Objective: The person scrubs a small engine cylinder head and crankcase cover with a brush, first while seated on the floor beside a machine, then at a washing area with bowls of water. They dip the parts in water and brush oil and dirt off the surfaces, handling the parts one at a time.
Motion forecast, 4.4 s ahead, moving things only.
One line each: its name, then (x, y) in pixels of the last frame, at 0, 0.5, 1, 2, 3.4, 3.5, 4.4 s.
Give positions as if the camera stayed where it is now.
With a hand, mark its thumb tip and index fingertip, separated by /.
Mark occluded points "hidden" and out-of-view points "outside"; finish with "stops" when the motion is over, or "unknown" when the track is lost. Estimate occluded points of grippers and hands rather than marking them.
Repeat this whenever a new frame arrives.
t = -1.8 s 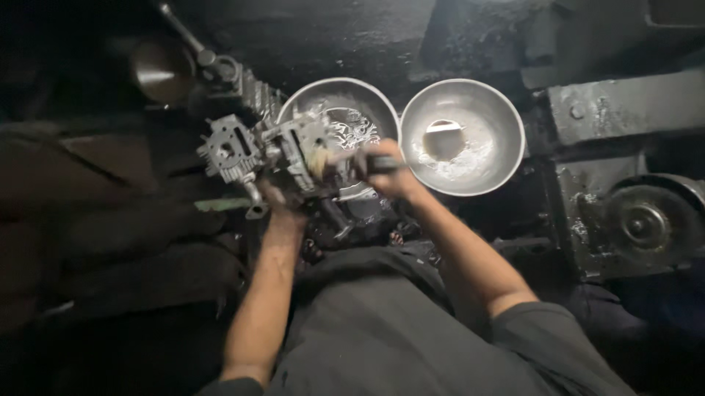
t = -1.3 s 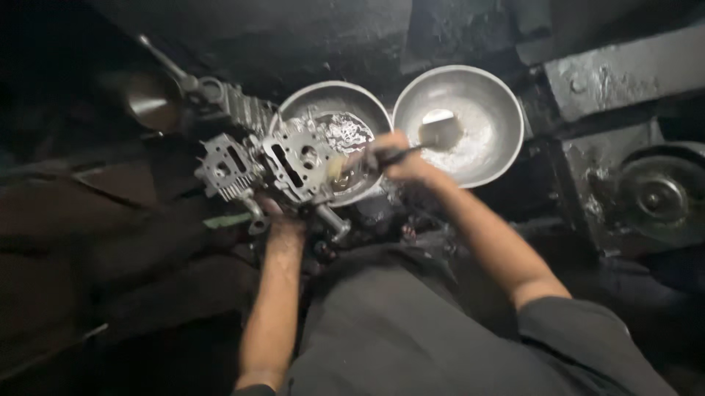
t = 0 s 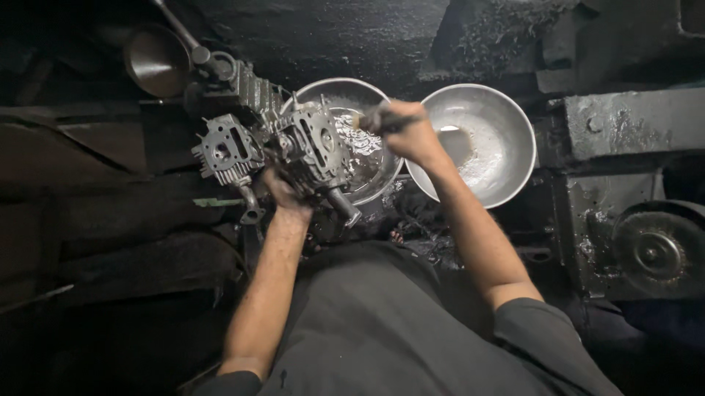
large cylinder head with pipe: (315, 147) (307, 151) (309, 143) (304, 139) (320, 128) (325, 129) (366, 125)
long-handled brush with yellow bristles: (386, 121) (406, 150) (378, 119) (386, 91) (420, 150) (401, 166) (409, 144)
left hand: (273, 149)/(306, 132) (273, 153)/(300, 140) (273, 150)/(302, 140) (267, 147)/(302, 130) (292, 137)/(317, 126) (287, 138)/(313, 127) (369, 167)/(386, 100)
right hand: (372, 134)/(373, 132) (379, 161)/(377, 160) (368, 133)/(377, 132) (364, 115)/(374, 116) (397, 160)/(394, 157) (393, 152)/(395, 153) (407, 128)/(382, 107)

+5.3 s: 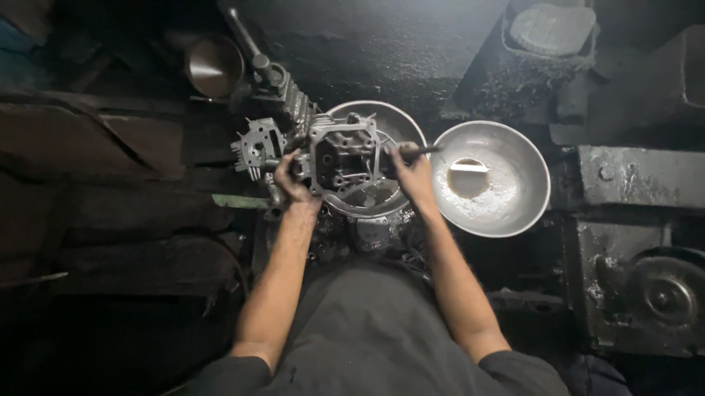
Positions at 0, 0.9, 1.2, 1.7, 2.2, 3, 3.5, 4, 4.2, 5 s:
large cylinder head with pipe: (344, 157) (354, 155) (351, 151) (356, 138) (358, 146) (327, 149) (325, 171) (333, 157) (264, 226) (298, 387)
long-handled brush with yellow bristles: (413, 152) (435, 138) (436, 148) (378, 182) (433, 184) (442, 159) (419, 159) (350, 186) (318, 198) hidden
left hand: (289, 156)/(303, 143) (326, 143)/(330, 139) (302, 123)/(311, 137) (319, 124)/(328, 121) (312, 138)/(323, 133) (288, 166)/(293, 159) (287, 193)/(285, 181) (256, 271)/(217, 248) (228, 323)/(191, 311) (259, 362)/(255, 372)
right hand: (392, 154)/(394, 152) (420, 141)/(425, 136) (420, 145)/(428, 136) (377, 177)/(383, 166) (414, 186)/(424, 174) (425, 164)/(437, 159) (407, 168)/(415, 143) (327, 177)/(303, 171) (231, 240)/(225, 247) (306, 289)/(295, 270)

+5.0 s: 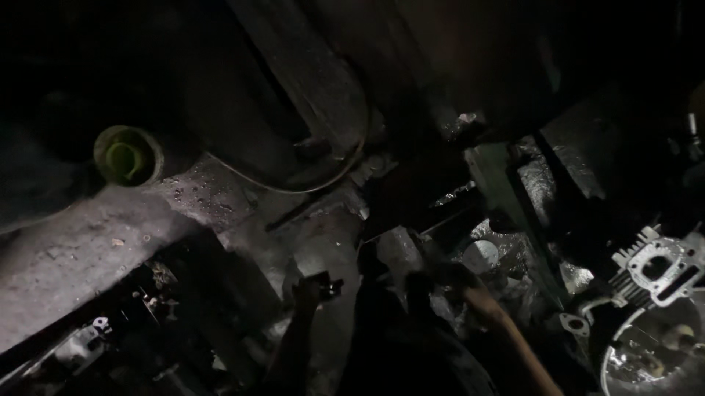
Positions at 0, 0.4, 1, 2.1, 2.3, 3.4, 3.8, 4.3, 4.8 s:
large cylinder head with pipe: (322, 288) (321, 154) (348, 44) stops
small finned cylinder head: (659, 267) (659, 267) (659, 267) (655, 268) (692, 304) (694, 360) outside outside (675, 349)
long-handled brush with yellow bristles: hidden hidden hidden (684, 366) outside outside outside outside outside
left hand: (337, 275)/(326, 275) (340, 148)/(327, 143) (415, 176)/(413, 165) (622, 289)/(596, 250) (639, 326)/(614, 273) (654, 353)/(640, 297) (666, 365)/(666, 315) (659, 394)/outside (619, 344)/(622, 296)
right hand: (436, 295)/(440, 264) (485, 346)/(494, 331) (461, 349)/(461, 333) (672, 355)/(699, 355) outside outside outside outside outside

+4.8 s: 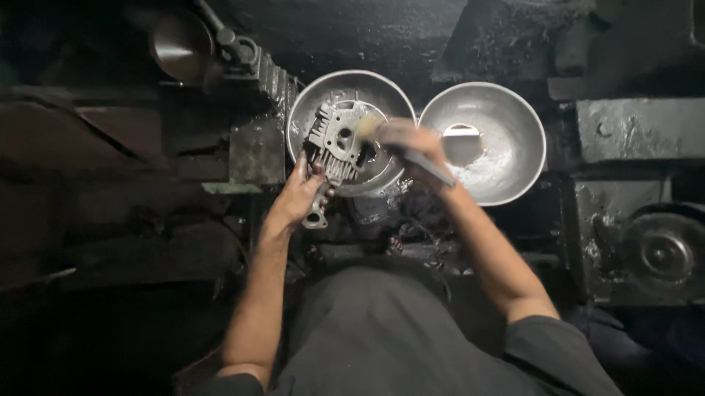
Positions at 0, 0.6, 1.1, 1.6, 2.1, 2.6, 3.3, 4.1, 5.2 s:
small finned cylinder head: (339, 139) (338, 137) (331, 123) (334, 129) (345, 144) (338, 147) (335, 152) (346, 155) outside
long-handled brush with yellow bristles: (405, 151) (421, 154) (382, 163) (415, 173) (447, 82) (376, 149) (402, 91) (402, 75) hidden
left hand: (323, 172)/(310, 150) (311, 159)/(324, 164) (290, 154)/(321, 165) (316, 160)/(333, 169) (347, 174)/(355, 180) (322, 193)/(263, 145) (315, 189)/(291, 152) (311, 199)/(285, 167) outside
right hand: (378, 163)/(367, 150) (386, 163)/(378, 149) (389, 157)/(372, 146) (397, 150)/(397, 145) (413, 112)/(417, 108) (382, 150)/(372, 137) (380, 102)/(383, 92) (398, 88)/(396, 76) outside

